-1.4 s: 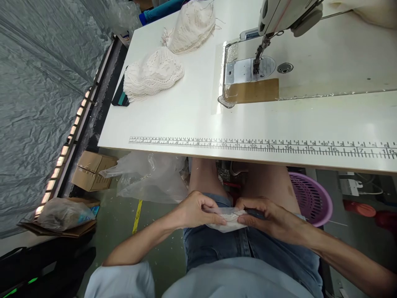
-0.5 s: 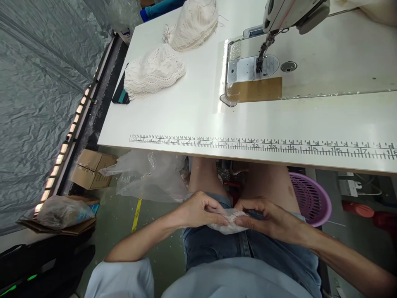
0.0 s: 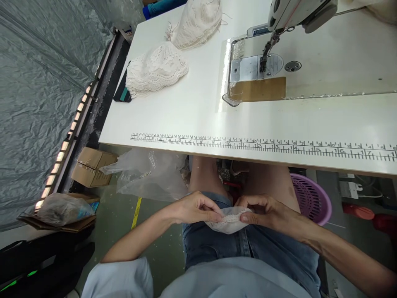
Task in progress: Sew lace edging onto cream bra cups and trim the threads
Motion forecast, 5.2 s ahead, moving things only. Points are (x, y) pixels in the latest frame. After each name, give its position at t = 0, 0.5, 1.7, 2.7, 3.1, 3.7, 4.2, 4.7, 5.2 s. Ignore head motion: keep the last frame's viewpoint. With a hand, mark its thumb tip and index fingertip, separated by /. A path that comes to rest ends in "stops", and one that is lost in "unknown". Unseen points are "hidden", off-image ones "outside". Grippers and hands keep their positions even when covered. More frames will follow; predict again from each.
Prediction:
cream lace bra cup: (229, 220) (228, 221) (235, 218) (238, 222) (239, 221) (240, 220) (239, 223) stops
left hand: (225, 220)/(226, 220) (225, 221)/(225, 219) (242, 227)/(224, 223) (244, 224)/(238, 220) (245, 222)/(241, 219) (247, 227)/(239, 223) (238, 232)/(233, 228) (239, 229)/(226, 226) (239, 231)/(223, 226)
right hand: (239, 217)/(240, 221) (240, 218)/(248, 220) (238, 216)/(242, 221) (241, 217)/(250, 225) (242, 221)/(248, 224) (241, 214)/(250, 222) (244, 221)/(251, 227) (240, 225)/(245, 226) (240, 224)/(246, 229)

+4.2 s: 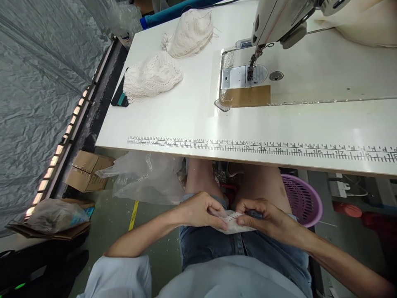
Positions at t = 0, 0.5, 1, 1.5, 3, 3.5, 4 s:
cream lace bra cup: (231, 222) (230, 219) (230, 221) (231, 221) (276, 233) (258, 214) (249, 219)
red and yellow handled scissors: hidden hidden hidden hidden hidden outside (324, 241)
left hand: (230, 230)/(226, 227) (231, 227)/(220, 225) (232, 229)/(217, 225) (234, 235)/(222, 223) (281, 233)/(262, 221) (270, 216)/(255, 209) (254, 221)/(251, 213)
right hand: (236, 219)/(243, 226) (233, 223)/(237, 225) (233, 223)/(239, 228) (232, 219)/(241, 228) (340, 228)/(331, 231) unknown

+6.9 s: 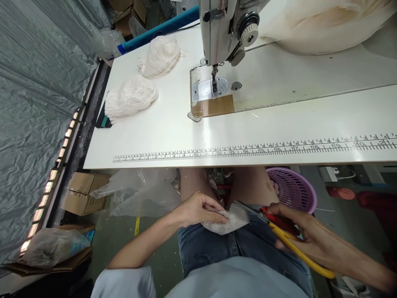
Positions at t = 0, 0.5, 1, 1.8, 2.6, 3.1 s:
red and yellow handled scissors: (278, 228) (244, 214) (272, 226) (267, 224) (265, 223) hidden
left hand: (230, 224)/(230, 217) (231, 221)/(227, 220) (228, 222)/(227, 216) (228, 216)/(227, 212) (228, 218)/(226, 212) (230, 220)/(229, 215)
right hand: (269, 236)/(265, 222) (229, 216)/(240, 209) (263, 233)/(257, 212) (261, 230)/(266, 225) (259, 230)/(270, 227) unknown

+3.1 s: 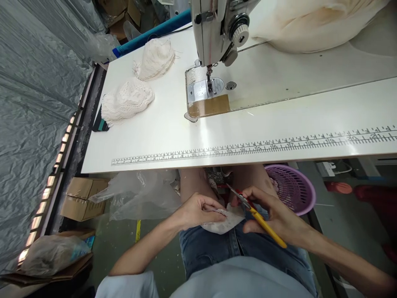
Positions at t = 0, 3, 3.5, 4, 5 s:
cream lace bra cup: (226, 220) (222, 219) (223, 216) (219, 213) (213, 217)
red and yellow handled scissors: hidden (266, 222) (287, 185) (325, 118) (325, 118)
left hand: (230, 219)/(229, 214) (227, 219)/(227, 213) (226, 219)/(228, 210) (224, 218)/(225, 209) (209, 223)/(213, 217)

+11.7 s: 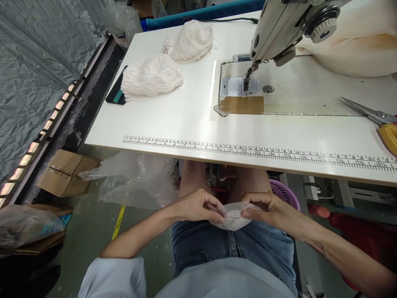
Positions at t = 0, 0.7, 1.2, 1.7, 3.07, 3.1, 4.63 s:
cream lace bra cup: (234, 216) (229, 215) (224, 217) (231, 215) (151, 85) (149, 67) (206, 18)
red and yellow handled scissors: (383, 123) (383, 123) (383, 123) (383, 123) (383, 123) (383, 123) outside
left hand: (227, 224)/(231, 218) (215, 222)/(220, 217) (215, 218)/(221, 219) (225, 226)/(227, 218) (149, 125)/(161, 119) (145, 107)/(155, 100) unknown
right hand: (240, 214)/(240, 217) (239, 212)/(239, 214) (239, 210)/(239, 214) (238, 209)/(238, 213) (178, 46)/(188, 56) (175, 33)/(186, 42) outside

